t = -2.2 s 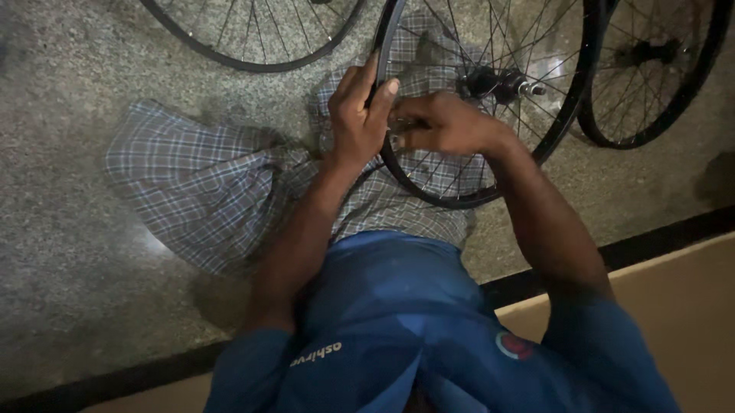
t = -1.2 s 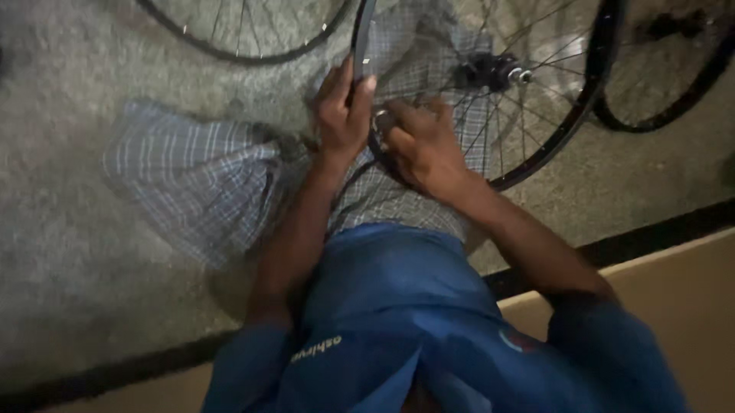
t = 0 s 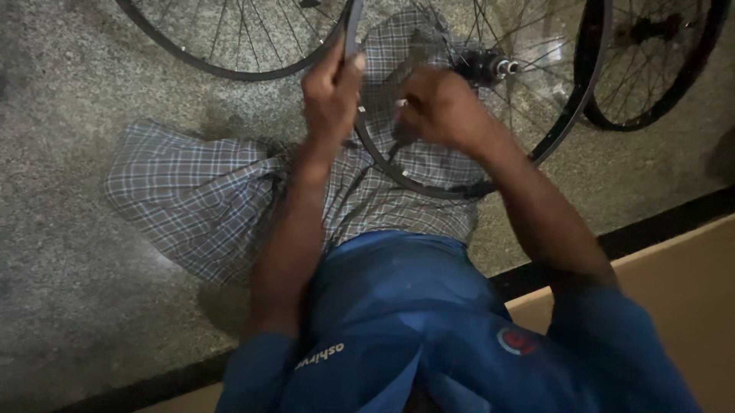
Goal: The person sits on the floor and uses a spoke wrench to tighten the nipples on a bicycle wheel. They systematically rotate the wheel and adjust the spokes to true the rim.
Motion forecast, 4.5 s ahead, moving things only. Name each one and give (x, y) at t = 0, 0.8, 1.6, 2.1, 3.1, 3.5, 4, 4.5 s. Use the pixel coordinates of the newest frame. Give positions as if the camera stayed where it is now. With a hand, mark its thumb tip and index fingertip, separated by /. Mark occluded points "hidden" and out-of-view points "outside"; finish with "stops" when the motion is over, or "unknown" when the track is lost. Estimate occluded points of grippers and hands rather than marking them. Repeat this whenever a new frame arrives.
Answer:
black spoked bicycle wheel: (477, 67) (469, 73) (440, 85) (464, 79) (484, 79) (483, 81) (476, 74) (474, 69)
round metal spoke wrench: (401, 103) (360, 127) (362, 135) (363, 141) (387, 136) (386, 138) (374, 136) hidden
left hand: (360, 61)/(350, 28) (330, 83)/(330, 59) (299, 96)/(313, 94) (322, 80)/(320, 56) (366, 69)/(351, 40) (360, 72)/(346, 45) (341, 81)/(333, 58) (348, 88)/(328, 63)
right hand: (401, 113)/(403, 101) (370, 134)/(362, 123) (344, 151)/(343, 140) (378, 153)/(370, 143) (395, 153)/(386, 125) (388, 155)/(381, 125) (391, 163)/(387, 151) (380, 126)/(373, 109)

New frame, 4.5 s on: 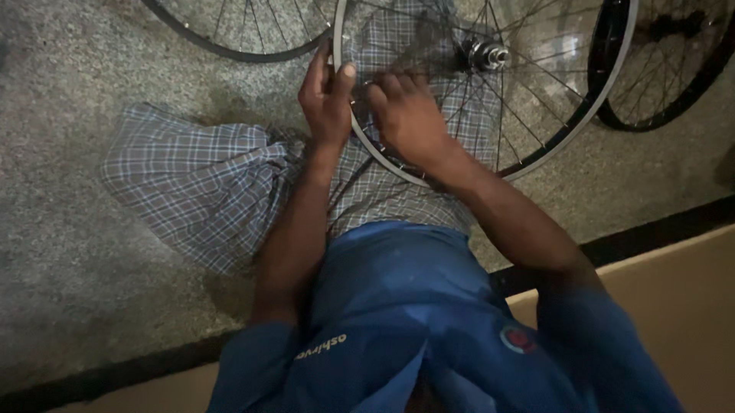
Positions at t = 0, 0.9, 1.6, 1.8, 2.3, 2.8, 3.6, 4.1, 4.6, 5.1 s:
left hand: (348, 68)/(329, 40) (357, 65)/(340, 30) (357, 66)/(348, 34) (361, 70)/(348, 40) (357, 73)/(346, 41) (358, 71)/(349, 40) (351, 74)/(339, 46) (356, 77)/(343, 49) (356, 78)/(341, 54) (360, 76)/(347, 46)
right hand: (380, 110)/(373, 92) (372, 113)/(360, 103) (381, 127)/(372, 99) (381, 122)/(374, 96) (380, 127)/(373, 111) (375, 129)/(375, 111) (371, 119)/(369, 99) (367, 114)/(373, 106) (377, 120)/(379, 112) (376, 129)/(368, 110)

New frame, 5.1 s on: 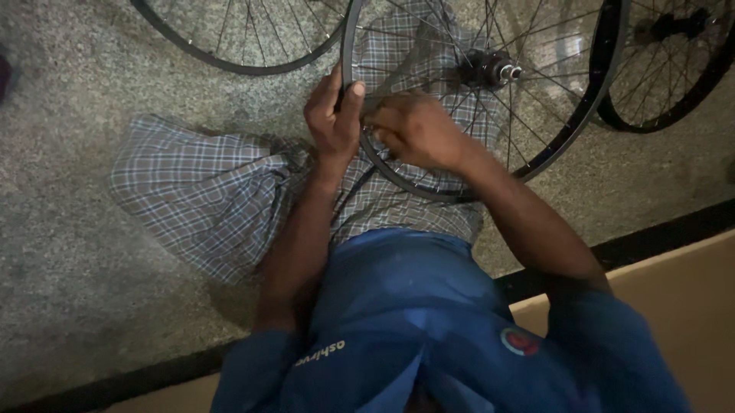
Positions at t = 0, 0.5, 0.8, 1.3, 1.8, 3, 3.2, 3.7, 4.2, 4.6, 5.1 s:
black spoked bicycle wheel: (485, 69) (485, 69) (480, 58) stops
round metal spoke wrench: (369, 124) (365, 121) (362, 123) (366, 122) (366, 124) (364, 125) (367, 125) (366, 123) (362, 119) (396, 107) (410, 106)
left hand: (359, 86)/(345, 57) (350, 88)/(337, 62) (350, 88)/(336, 62) (353, 83)/(341, 59) (351, 89)/(338, 66) (350, 91)/(339, 70) (350, 87)/(338, 66) (350, 86)/(341, 66) (354, 84)/(342, 60) (335, 81)/(348, 72) (347, 83)/(351, 67)
right hand: (377, 138)/(368, 119) (373, 142)/(377, 132) (370, 122)/(371, 112) (366, 126)/(363, 109) (367, 130)/(373, 119) (370, 124)/(367, 110) (373, 134)/(359, 110) (368, 132)/(372, 119) (380, 124)/(375, 118) (399, 120)/(403, 107) (413, 111)/(417, 102)

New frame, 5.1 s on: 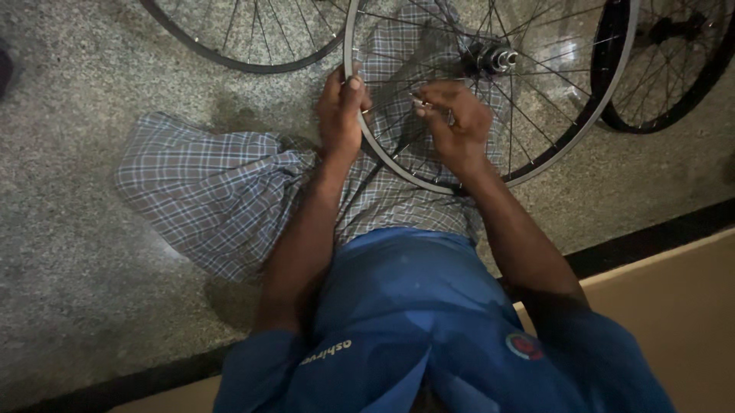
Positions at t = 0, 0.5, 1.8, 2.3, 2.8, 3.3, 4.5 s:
round metal spoke wrench: (420, 102) (413, 74) (379, 118) (378, 124) (398, 135) (397, 133) (410, 137)
left hand: (356, 78)/(359, 63) (341, 46)/(348, 25) (359, 73)/(353, 48) (352, 75)/(346, 50) (377, 84)/(356, 47) (381, 80)/(363, 40) (401, 89)/(382, 47)
right hand: (423, 108)/(428, 98) (413, 84)/(417, 70) (381, 123)/(378, 113) (383, 131)/(387, 120) (415, 137)/(410, 129) (401, 139)/(408, 119) (420, 157)/(406, 122)

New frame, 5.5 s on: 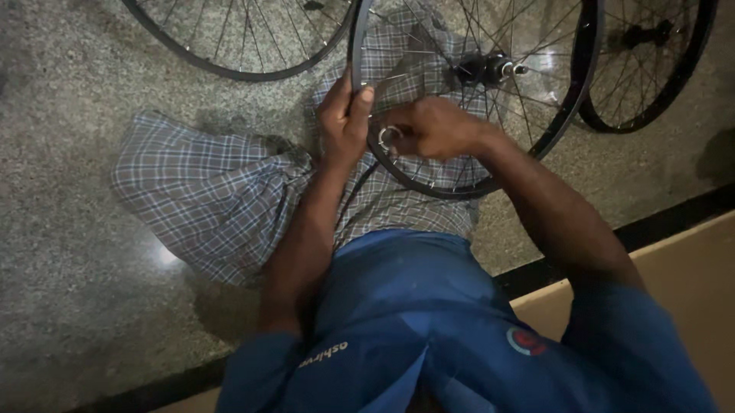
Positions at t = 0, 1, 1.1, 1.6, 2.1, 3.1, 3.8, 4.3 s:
black spoked bicycle wheel: (482, 70) (463, 60) (464, 63) (470, 63) (463, 68) (471, 66) (488, 49) (495, 57)
round metal spoke wrench: (390, 139) hidden hidden (367, 121) hidden hidden (507, 63) (505, 62)
left hand: (367, 89)/(358, 59) (321, 78)/(339, 88) (322, 78)/(340, 90) (322, 81)/(337, 75) (320, 85)/(330, 86) (333, 83)/(336, 84) (433, 145)/(416, 104) (420, 143)/(418, 101)
right hand: (400, 152)/(389, 134) (361, 141)/(367, 129) (361, 144)/(364, 129) (384, 128)/(376, 117) (357, 128)/(351, 109) (375, 143)/(371, 131) (512, 70)/(509, 65) (518, 57)/(515, 63)

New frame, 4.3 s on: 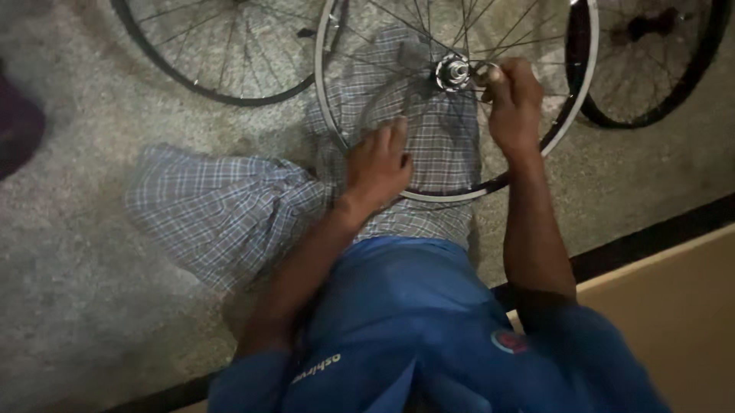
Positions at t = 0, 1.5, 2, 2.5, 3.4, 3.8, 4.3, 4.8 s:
black spoked bicycle wheel: (452, 73) (645, 110) (584, 130) stops
round metal spoke wrench: (483, 72) (648, 122) (693, 115) (369, 10) (447, 48) (528, 56) (513, 101) (389, 140)
black spoked bicycle wheel: (230, 17) outside outside (248, 22) (382, 60) (453, 87) (450, 108) (431, 100)
left hand: (408, 155)/(402, 116) (221, 86)/(205, 101) (216, 78)/(219, 79) (272, 107)/(277, 112) (244, 114)/(268, 93) (313, 110)/(342, 117) (321, 112)/(343, 115) (346, 128)/(336, 117)
right hand: (494, 66)/(494, 72) (711, 131)/(695, 118) (709, 125)/(700, 118) (376, 5)/(378, 16) (453, 37)/(450, 48) (538, 60)/(537, 65) (513, 103)/(524, 105) (394, 150)/(395, 140)

